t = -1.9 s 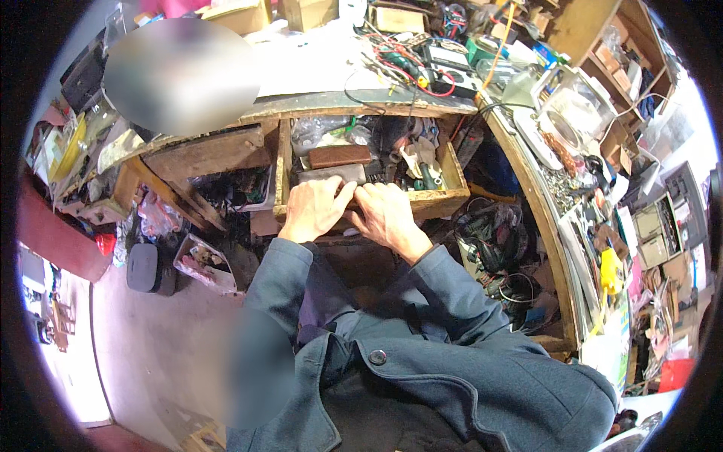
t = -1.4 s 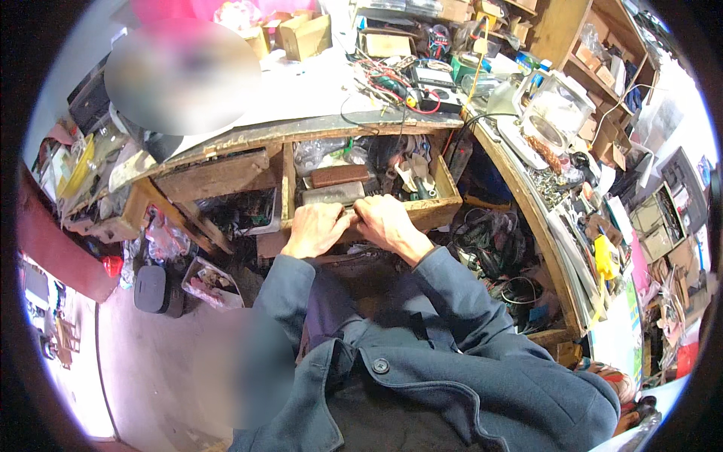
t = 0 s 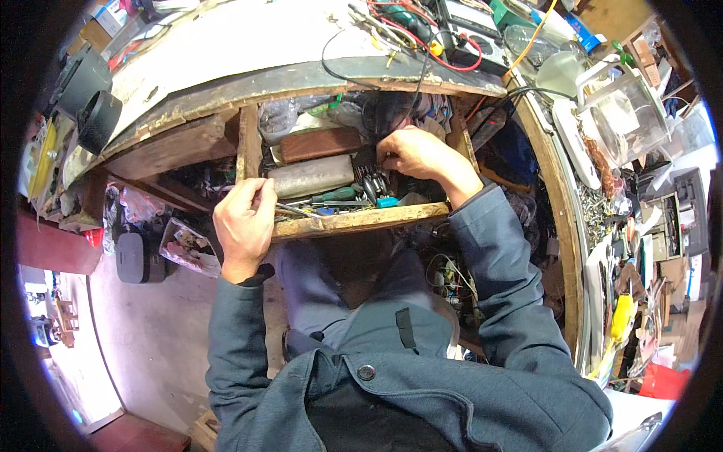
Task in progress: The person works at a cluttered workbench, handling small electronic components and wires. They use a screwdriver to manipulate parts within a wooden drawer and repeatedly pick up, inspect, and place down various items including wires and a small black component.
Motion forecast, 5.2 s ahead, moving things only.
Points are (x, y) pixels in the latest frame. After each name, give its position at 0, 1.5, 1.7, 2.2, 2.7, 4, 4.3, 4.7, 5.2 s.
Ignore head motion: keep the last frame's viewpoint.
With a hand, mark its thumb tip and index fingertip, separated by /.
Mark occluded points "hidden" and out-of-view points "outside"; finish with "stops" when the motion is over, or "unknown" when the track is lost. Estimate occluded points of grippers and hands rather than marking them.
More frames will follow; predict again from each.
left hand: (270, 183)/(266, 183) (239, 182)/(243, 171) unknown
right hand: (390, 165)/(385, 159) (385, 182)/(382, 166) (385, 181)/(383, 165) (385, 182)/(382, 169) (386, 184)/(384, 168) (395, 181)/(393, 164) (398, 183)/(392, 169) (391, 180)/(388, 166) (389, 177)/(387, 162)

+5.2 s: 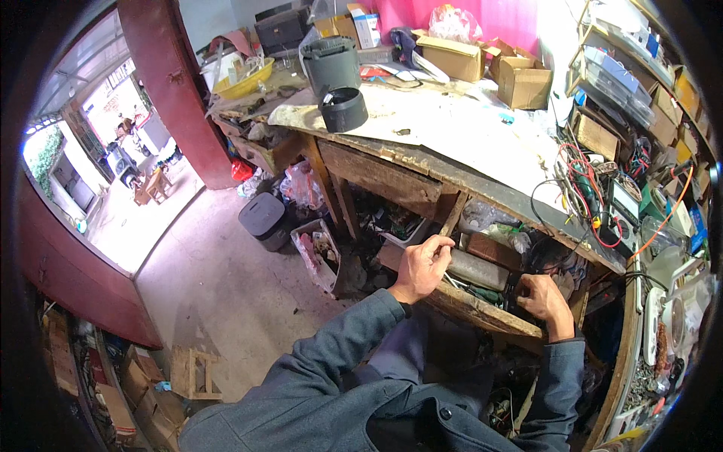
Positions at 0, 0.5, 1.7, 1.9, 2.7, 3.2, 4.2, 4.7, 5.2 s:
left hand: (448, 248)/(451, 244) (448, 247)/(451, 244) (448, 248)/(451, 244) (448, 248)/(451, 244) (445, 248)/(448, 244) (446, 248)/(449, 245) (446, 248)/(449, 245) (456, 256)/(460, 249) (471, 279)/(456, 275)
right hand: (519, 302)/(524, 290) (522, 306)/(522, 297) (523, 302)/(525, 293) (523, 302)/(526, 293) (518, 304)/(523, 295) (521, 302)/(522, 294) (522, 302)/(524, 295) (519, 302)/(523, 295) (502, 214)/(506, 206)

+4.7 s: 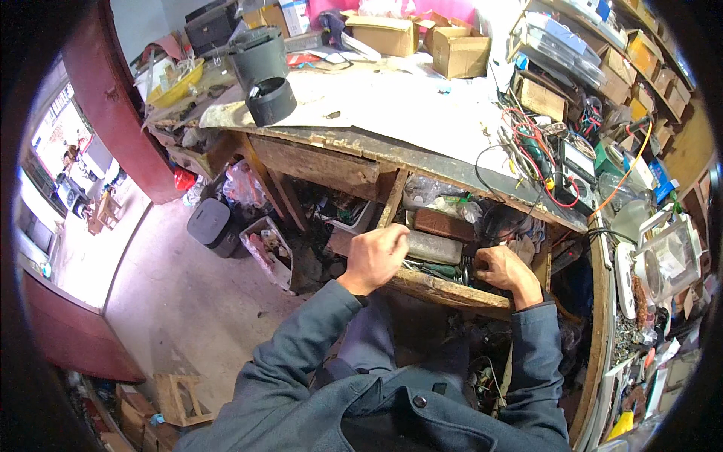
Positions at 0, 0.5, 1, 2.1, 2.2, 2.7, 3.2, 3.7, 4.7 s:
small metal switch component: hidden hidden hidden hidden hidden (384, 64) (401, 125) (436, 243) (418, 226)
left hand: (404, 236)/(407, 228) (424, 256)/(408, 255) (432, 256)/(419, 256) (422, 258)/(414, 255) (422, 257)/(415, 255) (420, 258)/(411, 257) (424, 249)/(415, 245) (434, 245)/(437, 239) (425, 234)/(422, 225)
right hand: (479, 272)/(482, 265) (446, 187)/(450, 178) (408, 68)/(409, 69) (382, 74)/(385, 74) (385, 72)/(388, 72) (388, 74)/(392, 75) (403, 124)/(401, 122) (442, 245)/(436, 237) (557, 140)/(552, 135)

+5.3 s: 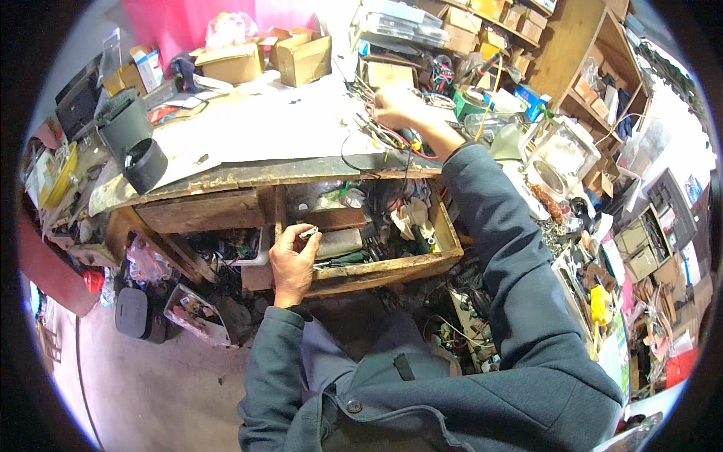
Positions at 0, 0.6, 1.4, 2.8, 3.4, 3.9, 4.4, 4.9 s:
pair of red and black multimeter probes: (378, 113) (382, 114) (338, 196) (338, 188) (337, 200) stops
left hand: (318, 235)/(313, 229) (323, 234)/(317, 227) (337, 244)/(333, 237) (303, 234)/(300, 223) (302, 228)/(300, 223) (292, 220)/(302, 224) stops
right hand: (377, 105)/(385, 105) (380, 119)/(386, 112) (356, 198)/(358, 183) (352, 170)/(349, 169) (342, 180)/(337, 181) (336, 185)/(335, 186) (332, 190)/(333, 191) (330, 193)/(329, 192)

